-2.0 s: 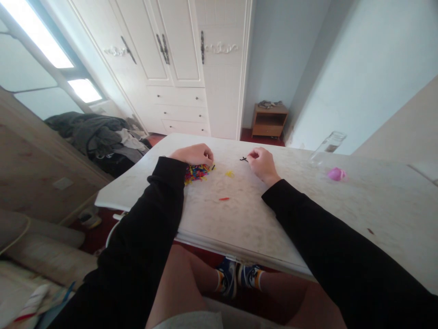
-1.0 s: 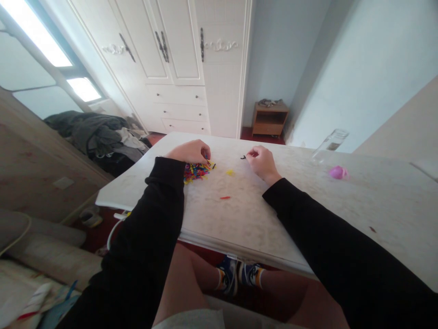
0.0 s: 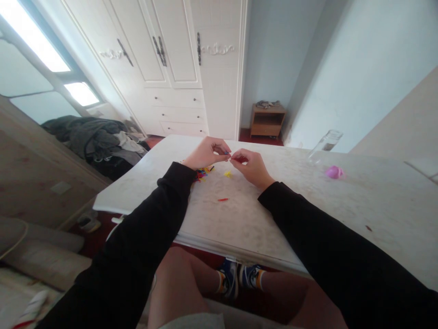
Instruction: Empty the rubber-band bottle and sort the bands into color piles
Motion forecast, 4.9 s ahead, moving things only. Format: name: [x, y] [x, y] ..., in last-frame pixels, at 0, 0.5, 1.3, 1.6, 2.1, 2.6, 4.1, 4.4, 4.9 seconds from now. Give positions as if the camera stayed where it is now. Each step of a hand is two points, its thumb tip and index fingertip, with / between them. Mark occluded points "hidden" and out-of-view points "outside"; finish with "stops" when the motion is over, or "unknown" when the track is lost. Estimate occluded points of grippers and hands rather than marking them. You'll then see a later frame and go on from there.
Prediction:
pink rubber band: [230, 158] [265, 162] [262, 161] hidden hidden hidden hidden hidden hidden
blue rubber band: [227, 153] [229, 153] [233, 154] [241, 161] [260, 172] [260, 189] stops
left hand: [232, 159]/[228, 155] [231, 153]/[228, 151] [238, 159]/[230, 150] [244, 167]/[241, 156] [238, 160]/[235, 150] [223, 148]/[221, 143] [210, 163]/[217, 160] [212, 166]/[218, 161] [221, 159]/[223, 153]
right hand: [231, 160]/[231, 162] [264, 163]/[262, 164] [260, 162]/[259, 163] [243, 166]/[239, 165] [262, 172]/[263, 174] [265, 191]/[263, 188] [263, 173]/[257, 174] stops

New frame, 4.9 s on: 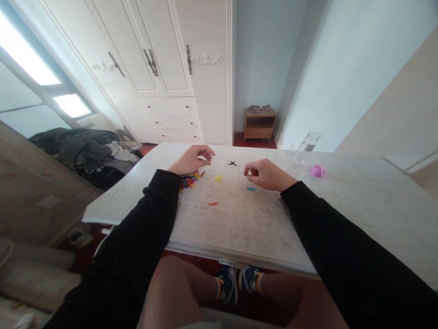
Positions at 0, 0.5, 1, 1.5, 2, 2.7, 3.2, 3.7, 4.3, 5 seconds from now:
black rubber band: hidden hidden hidden hidden hidden hidden [215, 167] [225, 165] [235, 160] [232, 162]
left hand: [210, 164]/[212, 159] [220, 172]/[218, 166] [221, 177]/[221, 171] [214, 163]/[214, 163] [204, 172]/[211, 169] [206, 168]/[213, 164] [221, 166]/[217, 160] [225, 167]/[220, 159] [214, 154]/[213, 152] [208, 159]/[211, 157]
right hand: [250, 176]/[246, 179] [250, 177]/[245, 179] [249, 178]/[244, 180] [250, 178]/[245, 180] [249, 178]/[244, 180] [249, 179]/[245, 181] [243, 175]/[241, 177] [229, 180]/[221, 171] [238, 170]/[236, 166] [237, 167]/[235, 167]

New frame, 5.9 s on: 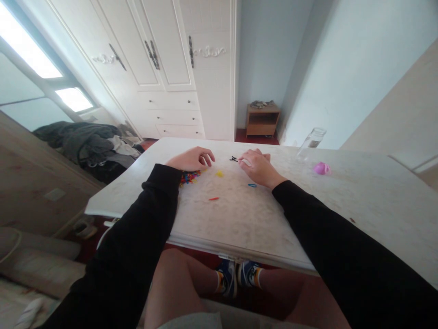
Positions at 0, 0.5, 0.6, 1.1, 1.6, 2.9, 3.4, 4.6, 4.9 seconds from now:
left hand: [204, 169]/[213, 164] [211, 169]/[215, 164] [211, 170]/[215, 166] [210, 172]/[213, 168] [213, 168]/[214, 162] [225, 172]/[222, 164] [223, 165]/[221, 163] [199, 154]/[202, 150] [197, 161]/[199, 156]
right hand: [239, 161]/[238, 165] [239, 161]/[239, 167] [239, 161]/[239, 167] [239, 162]/[239, 168] [239, 162]/[239, 168] [256, 151]/[253, 161] [253, 158]/[251, 166] [250, 163]/[248, 165] [250, 162]/[248, 166]

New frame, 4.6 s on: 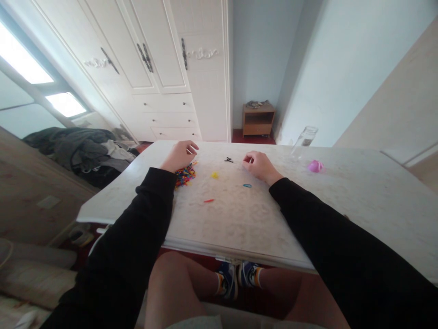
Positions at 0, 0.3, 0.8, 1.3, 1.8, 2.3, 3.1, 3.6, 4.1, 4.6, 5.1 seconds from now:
blue rubber band: hidden hidden hidden hidden hidden [203, 158] [216, 163] [216, 161] [217, 161] [226, 162] [247, 185]
black rubber band: hidden hidden hidden hidden hidden [202, 154] [216, 157] stops
left hand: [194, 156]/[197, 152] [193, 163]/[194, 158] [189, 161]/[196, 155] [189, 159]/[194, 153] [188, 159]/[194, 153] [204, 154]/[202, 149] [220, 159]/[215, 150] stops
right hand: [245, 163]/[243, 166] [245, 162]/[244, 166] [245, 162]/[243, 167] [245, 162]/[243, 167] [244, 162]/[244, 167] [244, 161]/[244, 166] [223, 178]/[213, 169] [223, 177]/[212, 165] [224, 175]/[213, 165] [230, 163]/[229, 169] [232, 167]/[246, 184]

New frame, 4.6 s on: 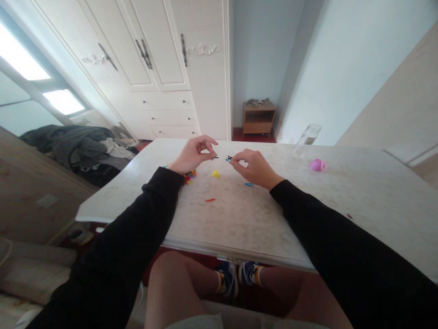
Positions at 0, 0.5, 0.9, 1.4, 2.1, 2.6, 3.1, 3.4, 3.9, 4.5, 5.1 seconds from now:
blue rubber band: [227, 161] [248, 184] [248, 184] hidden hidden hidden hidden hidden hidden hidden hidden
black rubber band: [216, 157] [216, 157] [216, 158] [219, 162] [220, 165] [220, 165] [219, 164] [221, 162] [222, 162] [222, 160] [231, 155]
left hand: [220, 157]/[216, 147] [219, 157]/[216, 147] [219, 158]/[216, 148] [222, 162]/[219, 151] [224, 164]/[222, 152] [223, 164]/[222, 153] [222, 164]/[222, 152] [223, 165]/[220, 157] [223, 164]/[220, 156] [222, 162]/[220, 153] [218, 154]/[216, 149]
right hand: [232, 161]/[230, 168] [234, 166]/[248, 183] [236, 166]/[249, 181] [230, 172]/[226, 171] [223, 177]/[217, 173] [223, 173]/[219, 172] [225, 172]/[220, 171] [225, 169]/[221, 169] [226, 172]/[219, 171] [226, 174]/[218, 170] [234, 165]/[231, 161]

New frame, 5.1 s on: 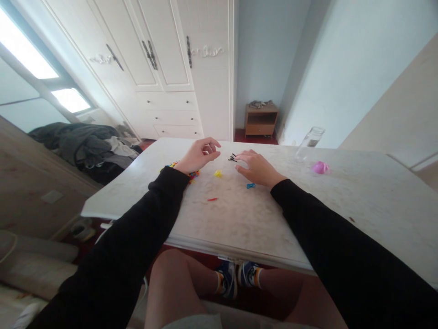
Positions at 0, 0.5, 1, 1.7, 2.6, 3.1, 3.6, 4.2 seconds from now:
yellow rubber band: hidden hidden hidden [220, 160] [224, 163] [221, 172] [218, 174] hidden
yellow rubber band: hidden hidden hidden hidden [219, 157] [219, 157] [222, 160] [221, 172]
left hand: [221, 154]/[219, 150] [205, 148]/[206, 144] [198, 161]/[201, 156] [221, 162]/[219, 154] [223, 159]/[218, 152] [222, 158]/[218, 153] [223, 162]/[220, 155] [222, 158]/[219, 154]
right hand: [236, 166]/[234, 161] [237, 163]/[234, 161] [238, 160]/[236, 163] [232, 166]/[228, 165] [229, 171]/[223, 171] [225, 183]/[221, 180] [227, 172]/[222, 169] [224, 177]/[221, 179]

